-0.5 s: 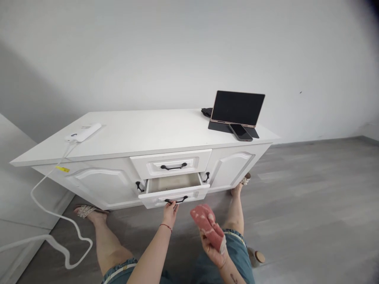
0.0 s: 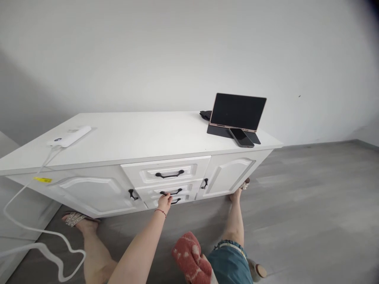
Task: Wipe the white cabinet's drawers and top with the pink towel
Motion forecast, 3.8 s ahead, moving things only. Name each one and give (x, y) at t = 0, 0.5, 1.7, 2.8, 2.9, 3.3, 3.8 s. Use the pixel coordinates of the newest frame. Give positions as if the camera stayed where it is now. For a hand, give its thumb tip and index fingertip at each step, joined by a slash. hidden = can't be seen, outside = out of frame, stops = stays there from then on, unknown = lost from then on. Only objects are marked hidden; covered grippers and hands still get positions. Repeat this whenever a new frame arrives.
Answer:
pink towel: hidden (197, 253) outside outside outside (197, 280) (188, 276)
left hand: (165, 189)/(166, 189) (174, 209)/(174, 209) outside/(168, 275) outside/(160, 265) outside/(160, 264) (170, 272)/(171, 251) (188, 277)/(178, 248)

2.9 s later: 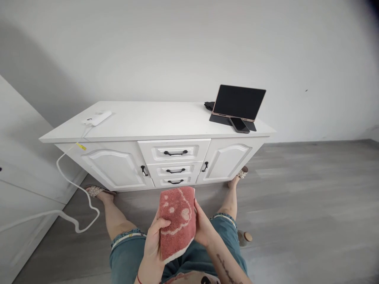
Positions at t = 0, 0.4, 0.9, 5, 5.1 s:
pink towel: (177, 222) (194, 210) (187, 209) (181, 147) (180, 148)
white drawer with black handle: (175, 151) (175, 151) (175, 151) (174, 185) (174, 184)
left hand: (172, 221)/(169, 201) (175, 205)/(176, 198) (187, 208)/(181, 196) (174, 192)/(172, 194) (174, 191)/(172, 194)
right hand: (192, 200)/(180, 207) (191, 199)/(188, 200) (192, 199)/(193, 191) (184, 148)/(182, 146) unknown

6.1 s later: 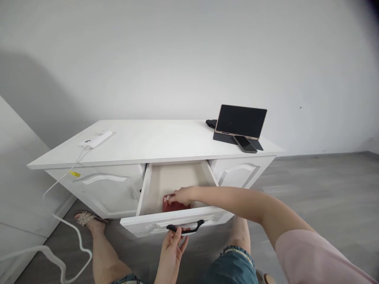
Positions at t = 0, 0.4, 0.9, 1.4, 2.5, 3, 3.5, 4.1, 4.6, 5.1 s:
pink towel: (174, 204) (162, 209) (159, 180) (158, 171) (141, 204) (224, 199) (217, 211) (218, 217) (167, 220) (136, 234)
white drawer with black handle: (179, 215) (179, 216) (179, 217) (180, 217) (182, 202) (179, 208) (181, 209) (180, 210) (182, 203) (181, 206)
left hand: (181, 226)/(179, 231) (180, 229)/(178, 230) (178, 228)/(179, 231) (179, 228)/(179, 231) (169, 222)/(175, 219) (182, 223)/(177, 228) (182, 224)/(179, 228) (182, 225)/(177, 229) (170, 226)/(172, 220) (169, 242)/(172, 233)
right hand: (185, 206)/(170, 206) (173, 212)/(161, 214) (165, 184)/(158, 181) (166, 178)/(159, 170) (149, 222)/(143, 204) (235, 217)/(224, 203) (225, 222)/(217, 220) (225, 227)/(218, 222) (168, 229)/(164, 223) (146, 246)/(143, 241)

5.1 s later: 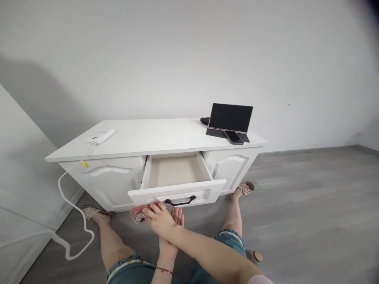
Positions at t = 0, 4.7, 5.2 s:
left hand: (167, 218)/(170, 212) (172, 188)/(170, 188) (173, 186)/(171, 187)

